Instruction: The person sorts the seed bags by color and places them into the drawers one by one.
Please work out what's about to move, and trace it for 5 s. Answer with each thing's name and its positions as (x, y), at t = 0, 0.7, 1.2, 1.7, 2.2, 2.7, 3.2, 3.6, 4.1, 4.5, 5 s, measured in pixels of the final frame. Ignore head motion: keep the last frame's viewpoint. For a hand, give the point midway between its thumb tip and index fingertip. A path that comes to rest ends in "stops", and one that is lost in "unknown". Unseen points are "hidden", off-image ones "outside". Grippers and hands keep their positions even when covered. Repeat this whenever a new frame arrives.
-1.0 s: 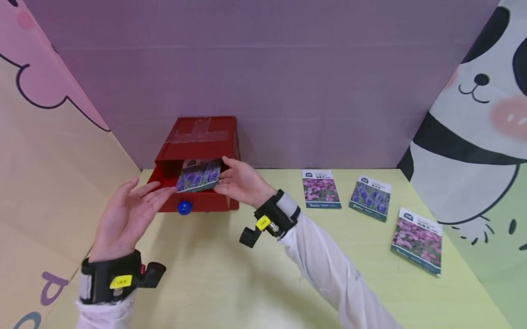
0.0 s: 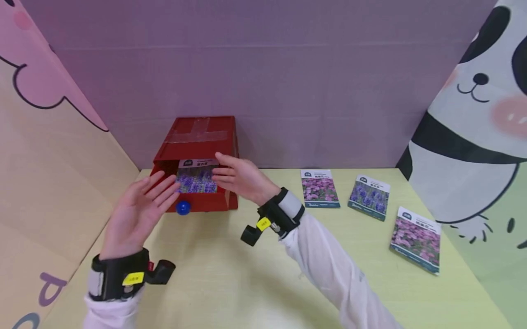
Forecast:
left hand: (158, 173) (177, 167) (204, 168) (239, 180) (260, 199) (271, 207) (278, 214) (280, 215) (286, 216) (293, 212) (303, 205)
right hand: (220, 157) (232, 157) (252, 156) (273, 162) (290, 172) (308, 182) (324, 190) (336, 197) (353, 202) (364, 204) (372, 204)

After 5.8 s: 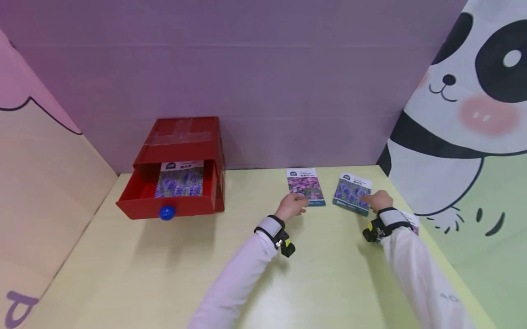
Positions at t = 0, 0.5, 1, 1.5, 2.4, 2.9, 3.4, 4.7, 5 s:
purple lavender seed packet: (352, 194) (352, 194) (352, 194) (354, 191) (357, 191) (353, 188) (340, 182) (317, 177) (315, 171)
left hand: (308, 201) (314, 198) (317, 197) (316, 196) (311, 199) (311, 199) (309, 195) (301, 189) (300, 183)
right hand: (366, 202) (367, 202) (367, 204) (363, 206) (370, 210) (367, 202) (353, 195) (334, 186) (333, 181)

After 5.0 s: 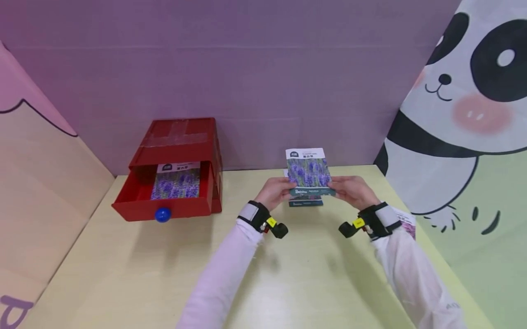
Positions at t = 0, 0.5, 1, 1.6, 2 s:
purple lavender seed packet: (309, 172) (302, 164) (292, 154) (269, 145) hidden
left hand: (297, 183) (290, 174) (278, 167) (256, 162) unknown
right hand: (330, 181) (325, 173) (317, 164) (296, 154) unknown

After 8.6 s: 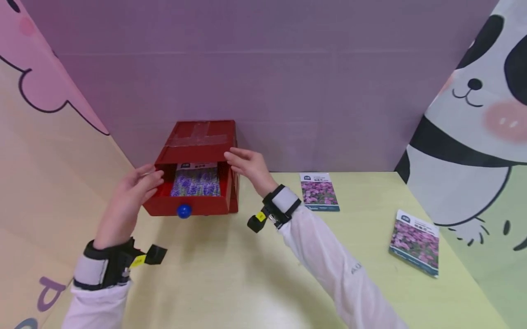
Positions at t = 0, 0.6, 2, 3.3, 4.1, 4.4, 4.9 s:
red drawer with blue knob: (187, 199) (187, 199) (186, 199) (189, 196) (193, 183) (193, 181) (195, 178)
left hand: (157, 169) (164, 180) (178, 211) (185, 206) (190, 189) (191, 186) (192, 181)

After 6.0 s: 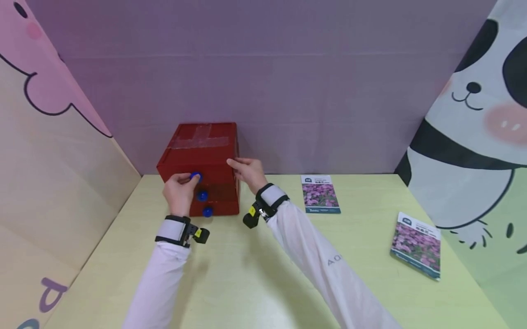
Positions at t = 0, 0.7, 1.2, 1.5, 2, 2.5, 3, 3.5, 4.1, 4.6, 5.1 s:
red drawer with blue knob: (203, 194) (203, 194) (203, 194) (203, 194) (203, 194) (205, 193) (204, 193) (204, 193) (205, 198) (203, 204) (201, 211)
left hand: (195, 175) (184, 178) (184, 188) (189, 193) (198, 197) (205, 194) (206, 192) (203, 191) (204, 201) (204, 210) (200, 220)

